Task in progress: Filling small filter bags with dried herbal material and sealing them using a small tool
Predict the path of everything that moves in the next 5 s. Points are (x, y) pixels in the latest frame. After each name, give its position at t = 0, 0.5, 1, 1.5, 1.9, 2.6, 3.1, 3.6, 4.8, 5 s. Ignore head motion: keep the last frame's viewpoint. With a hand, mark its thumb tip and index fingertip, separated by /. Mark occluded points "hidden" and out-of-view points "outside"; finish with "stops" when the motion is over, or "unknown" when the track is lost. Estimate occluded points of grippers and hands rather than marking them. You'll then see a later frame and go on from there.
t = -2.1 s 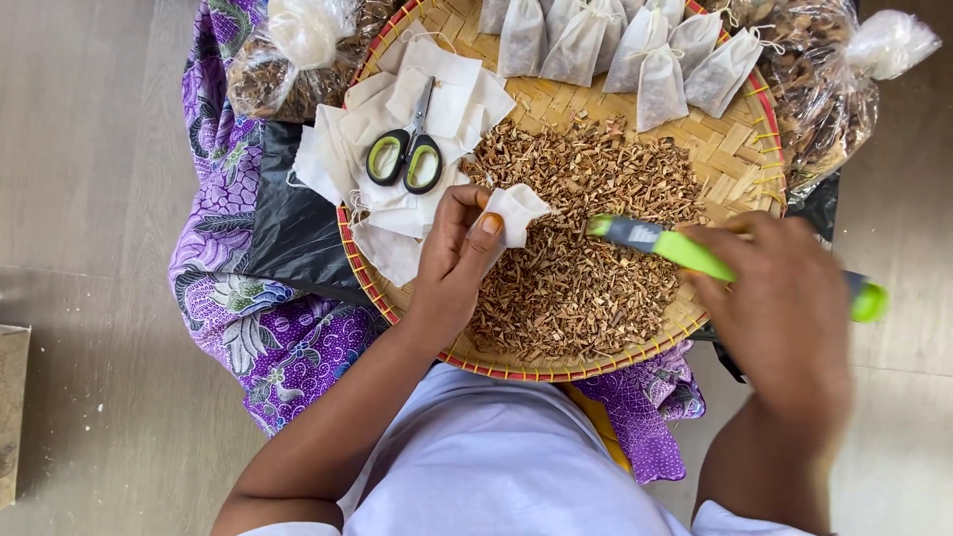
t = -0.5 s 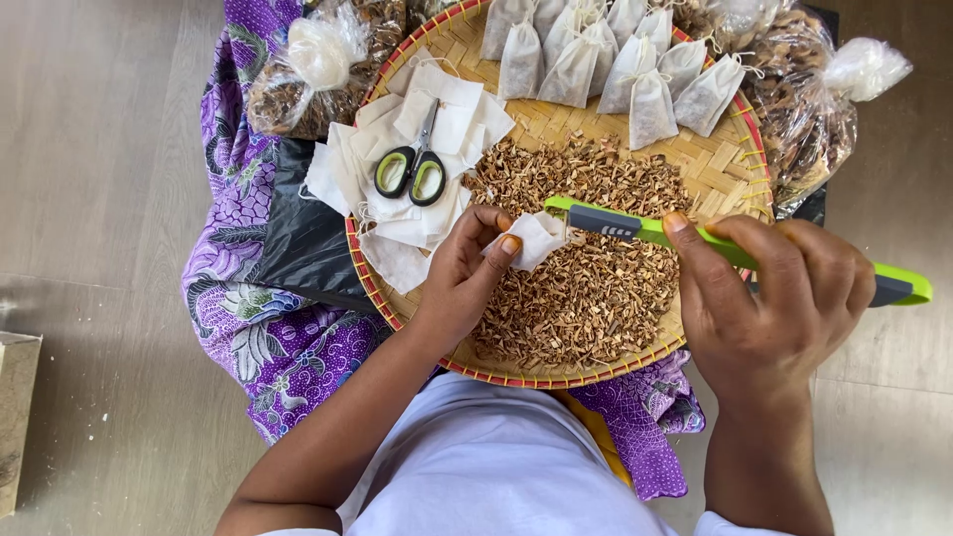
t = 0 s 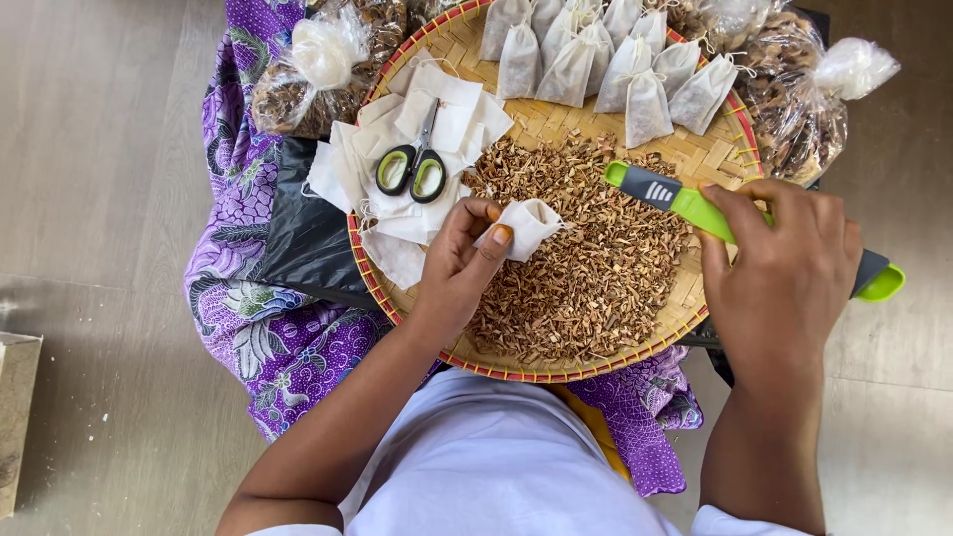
green and gray measuring spoon: (742, 226) (632, 249) (713, 255) (736, 236) (751, 230) (642, 251) stops
small white drawstring filter bag: (526, 228) (518, 217) (539, 218) (552, 226) (554, 226) (545, 224) (569, 240) stops
left hand: (504, 233)/(503, 223) (496, 215)/(500, 213) (513, 221)/(517, 211) (533, 227)/(536, 219) (531, 226)/(537, 216) (521, 224)/(524, 221) (543, 241)/(542, 234) (540, 244)/(538, 241) (577, 272)/(581, 210) (568, 251)/(570, 234)
right hand: (708, 226)/(713, 189) (615, 255)/(611, 226) (671, 272)/(685, 219) (692, 233)/(703, 203) (707, 213)/(703, 203) (613, 254)/(624, 208) (591, 242)/(595, 234) (594, 249)/(599, 245) (581, 248)/(605, 240) (589, 240)/(600, 243)

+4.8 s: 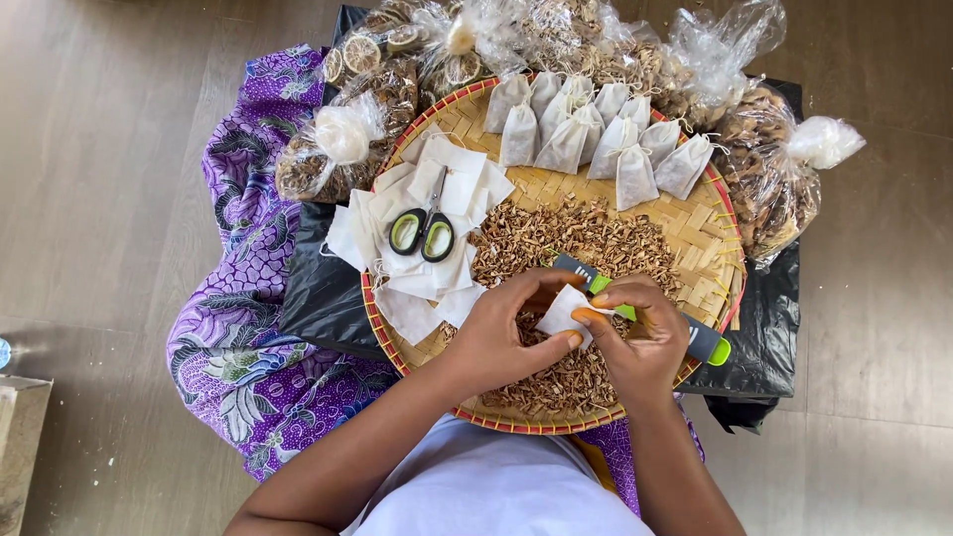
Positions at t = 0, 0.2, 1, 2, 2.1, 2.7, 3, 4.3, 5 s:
small white drawstring filter bag: (567, 313) (565, 307) (563, 300) (562, 298) (562, 298) (567, 293) (566, 304) (552, 285) (542, 282)
left hand: (575, 337)/(578, 280) (566, 315)/(568, 298) (561, 308)/(566, 288) (559, 309)/(564, 272) (557, 308)/(561, 269) (560, 305)/(558, 280) (564, 312)/(567, 286) (550, 298)/(547, 277) (541, 295)/(541, 276)
right hand: (578, 309)/(600, 303) (586, 305)/(595, 308) (591, 307)/(594, 301) (577, 309)/(586, 298) (576, 311)/(583, 300) (584, 308)/(596, 308) (583, 316)/(595, 316) (608, 313)/(599, 295) (612, 323)/(602, 287)

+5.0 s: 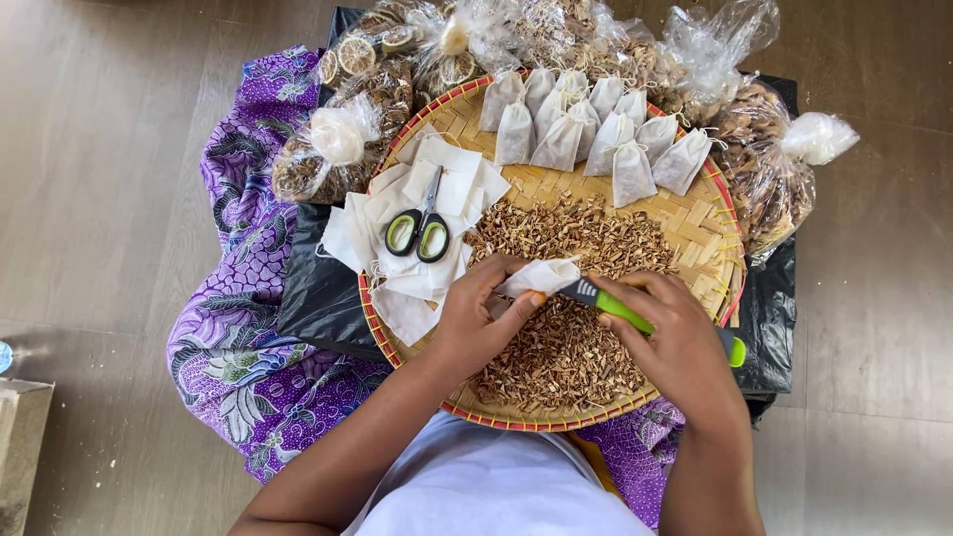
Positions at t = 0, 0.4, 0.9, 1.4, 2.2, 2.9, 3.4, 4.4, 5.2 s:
green and gray measuring spoon: (637, 317) (681, 303) (702, 291) (698, 286) (634, 303) stops
small white drawstring filter bag: (538, 278) (533, 269) (539, 275) (536, 271) (539, 293) (528, 298) (521, 299) stops
left hand: (537, 291)/(536, 272) (535, 287)/(526, 266) (539, 293)/(531, 270) (539, 290)/(530, 266) (560, 318)/(555, 274) (552, 300)/(551, 288) stops
right hand: (608, 318)/(598, 283) (646, 312)/(649, 259) (653, 286)/(642, 254) (651, 278)/(645, 244) (576, 298)/(564, 286) (578, 305)/(569, 294) (570, 306)/(561, 294) (555, 318)/(555, 292) (576, 295)/(566, 296)

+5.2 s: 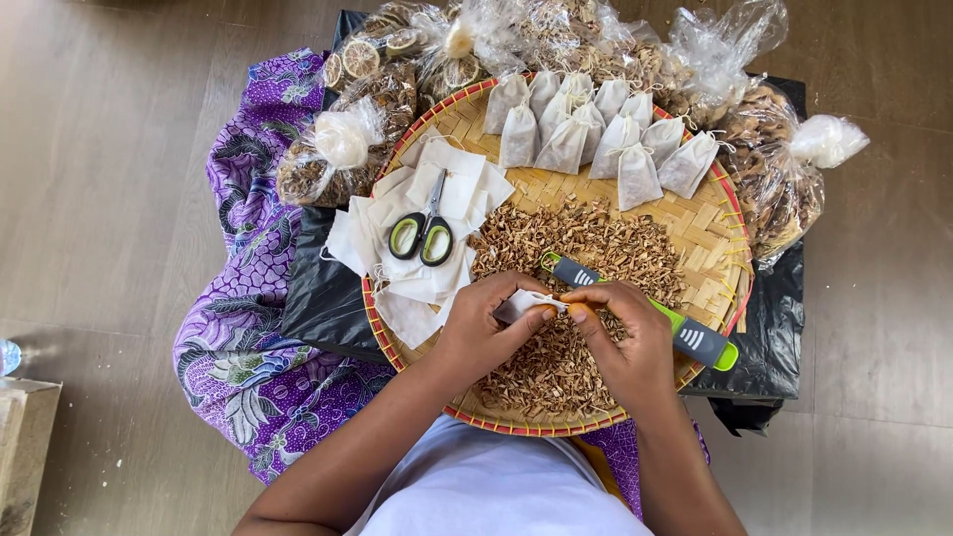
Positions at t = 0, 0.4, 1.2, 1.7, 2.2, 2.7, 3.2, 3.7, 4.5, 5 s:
small white drawstring filter bag: (523, 307) (524, 311) (534, 317) (532, 318) (555, 305) (565, 290) (558, 299) (558, 305) (556, 296) (547, 295)
left hand: (550, 305)/(551, 291) (554, 311)/(554, 298) (564, 322)/(565, 293) (563, 317)/(562, 304) (577, 297)/(576, 284) (597, 287)/(604, 272) (593, 295)/(599, 283) (588, 312)/(591, 302) (583, 292)/(590, 287) (584, 293)/(584, 290)
right hand: (580, 301)/(570, 301) (574, 309)/(568, 307) (579, 320)/(572, 317) (577, 325)/(572, 311) (617, 304)/(613, 297) (628, 286)/(623, 284) (610, 309)/(604, 302) (638, 294)/(631, 283) (605, 301)/(600, 289) (598, 297)/(597, 295)

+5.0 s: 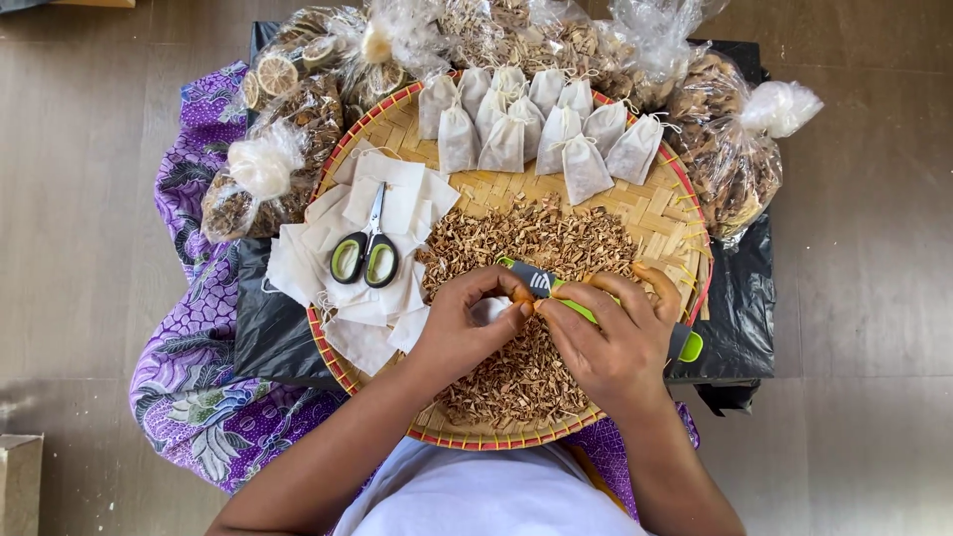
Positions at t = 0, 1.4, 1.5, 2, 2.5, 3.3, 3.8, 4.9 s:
small white drawstring filter bag: (491, 310) (507, 324) (508, 324) (512, 330) (515, 335) (509, 333) (509, 334) (473, 310)
left hand: (530, 303)/(531, 299) (518, 298)/(522, 293) (517, 296)/(519, 290) (526, 305)/(524, 301) (534, 314)/(531, 303) (518, 299)/(521, 301) (518, 297)/(521, 297) (471, 260)/(477, 255)
right hand: (545, 306)/(541, 306) (537, 302)/(543, 295) (533, 300)/(544, 293) (531, 301)/(536, 299) (544, 303)/(542, 299) (535, 313)/(533, 309) (525, 309)/(526, 307) (534, 327)/(528, 320)

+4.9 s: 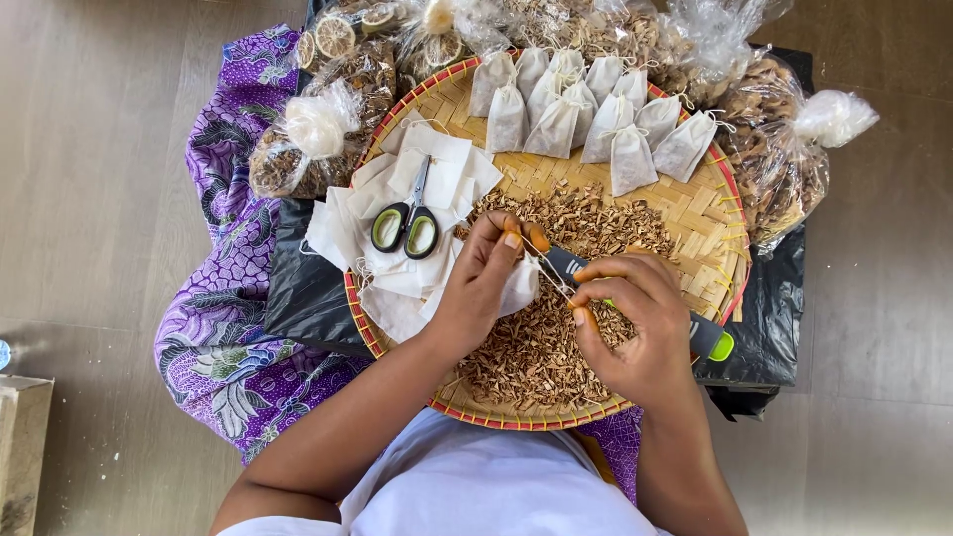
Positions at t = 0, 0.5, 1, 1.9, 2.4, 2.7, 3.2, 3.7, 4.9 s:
small white drawstring filter bag: (517, 287) (514, 284) (551, 300) (547, 314) (552, 311) (552, 306) (546, 302) (550, 305) (542, 318)
left hand: (518, 237)/(525, 234) (516, 236)/(518, 234) (557, 267)/(555, 252) (570, 299)/(565, 272) (572, 300)/(570, 278) (568, 280)/(570, 268) (557, 274)/(562, 265) (566, 281)/(568, 271) (569, 296)/(566, 263)
right hand: (579, 309)/(573, 301) (571, 327)/(561, 320) (583, 283)/(582, 270) (579, 296)/(577, 287) (585, 288)/(585, 286) (585, 285)/(605, 263) (593, 274)/(605, 249) (594, 284)/(595, 273) (577, 304)/(577, 278)

